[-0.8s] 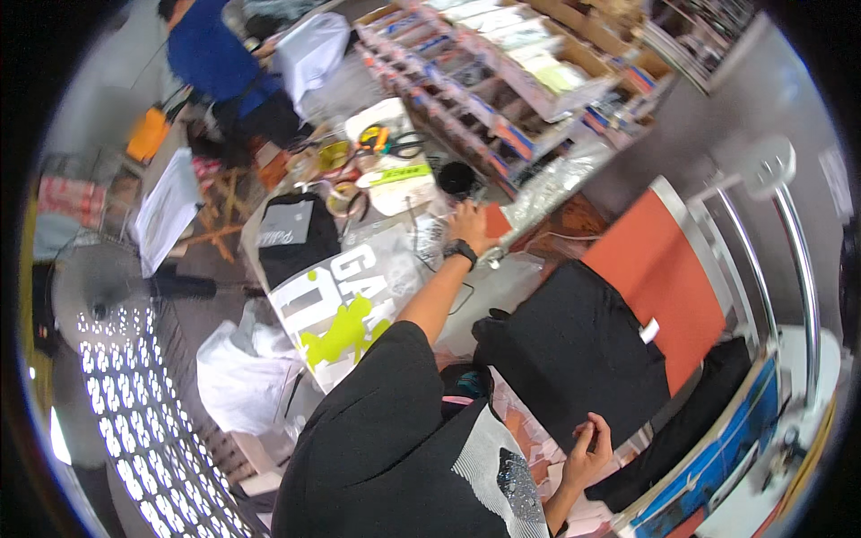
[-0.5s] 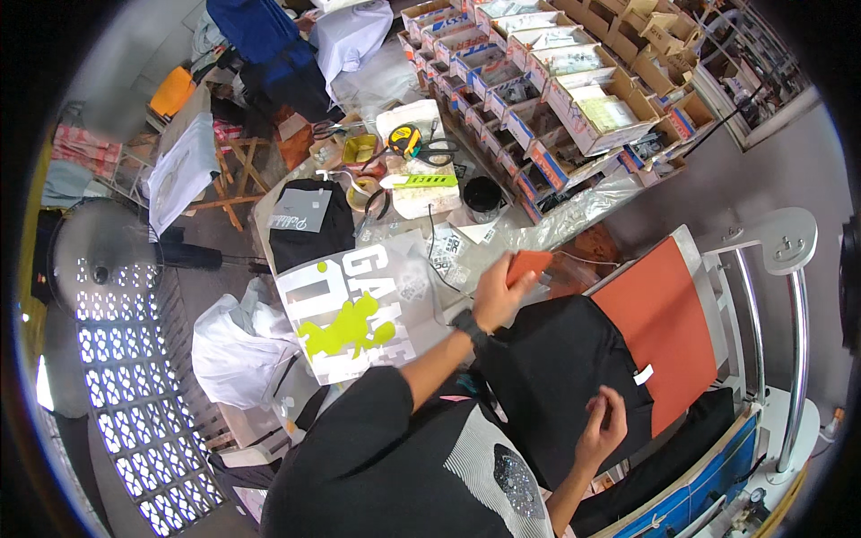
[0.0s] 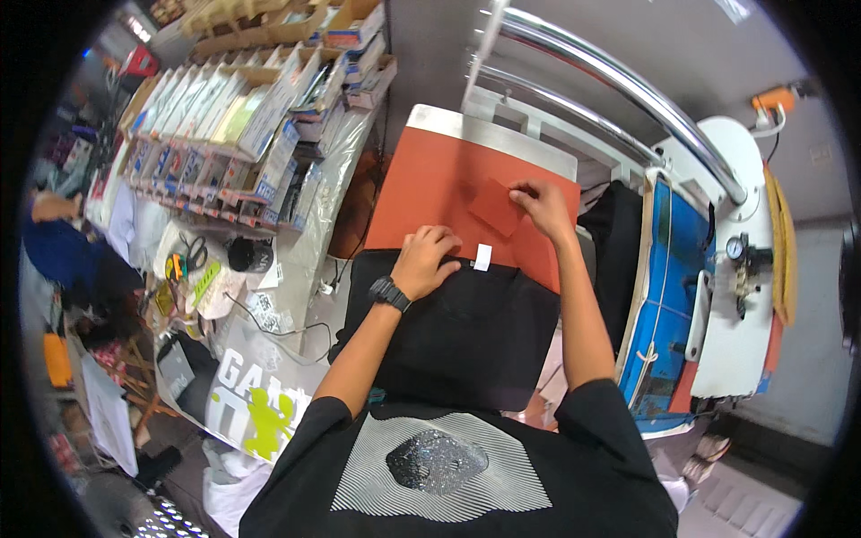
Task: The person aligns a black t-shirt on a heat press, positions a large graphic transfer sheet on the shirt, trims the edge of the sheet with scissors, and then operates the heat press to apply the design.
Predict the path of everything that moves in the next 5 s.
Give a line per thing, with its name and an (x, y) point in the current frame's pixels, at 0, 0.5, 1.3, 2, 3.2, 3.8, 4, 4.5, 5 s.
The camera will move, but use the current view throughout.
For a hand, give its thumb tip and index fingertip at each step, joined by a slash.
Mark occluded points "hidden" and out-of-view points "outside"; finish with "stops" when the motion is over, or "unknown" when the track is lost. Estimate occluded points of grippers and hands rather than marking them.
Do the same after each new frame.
small orange rubber pad: (495, 208) (468, 247) hidden hidden hidden hidden hidden hidden hidden
black t-shirt with white neck tag: (455, 331) (448, 332) (447, 331) (444, 332) (436, 309) (427, 321) stops
left hand: (451, 261)/(452, 240) (454, 262)/(453, 255) (455, 263)/(455, 258) (451, 294)/(456, 264) (460, 282)/(467, 246) (374, 447)/(368, 441) (423, 468)/(417, 463) (479, 525)/(476, 523) (486, 498)/(483, 493)
right hand: (511, 195)/(506, 188) (487, 241)/(476, 232) (489, 270)/(487, 263) (485, 295)/(489, 269) (493, 295)/(500, 246) (476, 297)/(487, 258) (420, 367)/(408, 349) (451, 474)/(427, 454) (437, 468)/(417, 450)

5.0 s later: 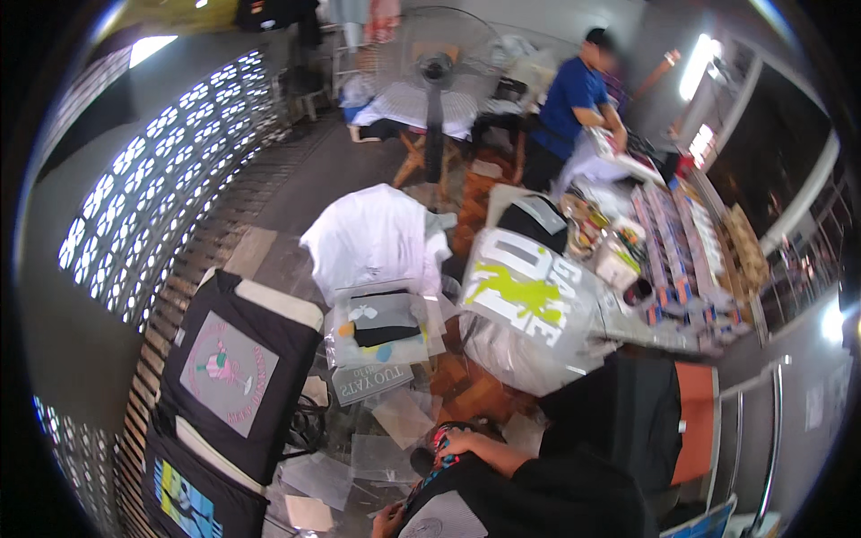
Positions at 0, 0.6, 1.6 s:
black t-shirt with white neck tag: (622, 417) (622, 417) (612, 435)
left hand: (400, 510)/(397, 506) (464, 410)/(457, 409) (651, 426)/(673, 417)
right hand: (438, 456)/(448, 436) (633, 408)/(631, 405) (653, 443)/(673, 442)

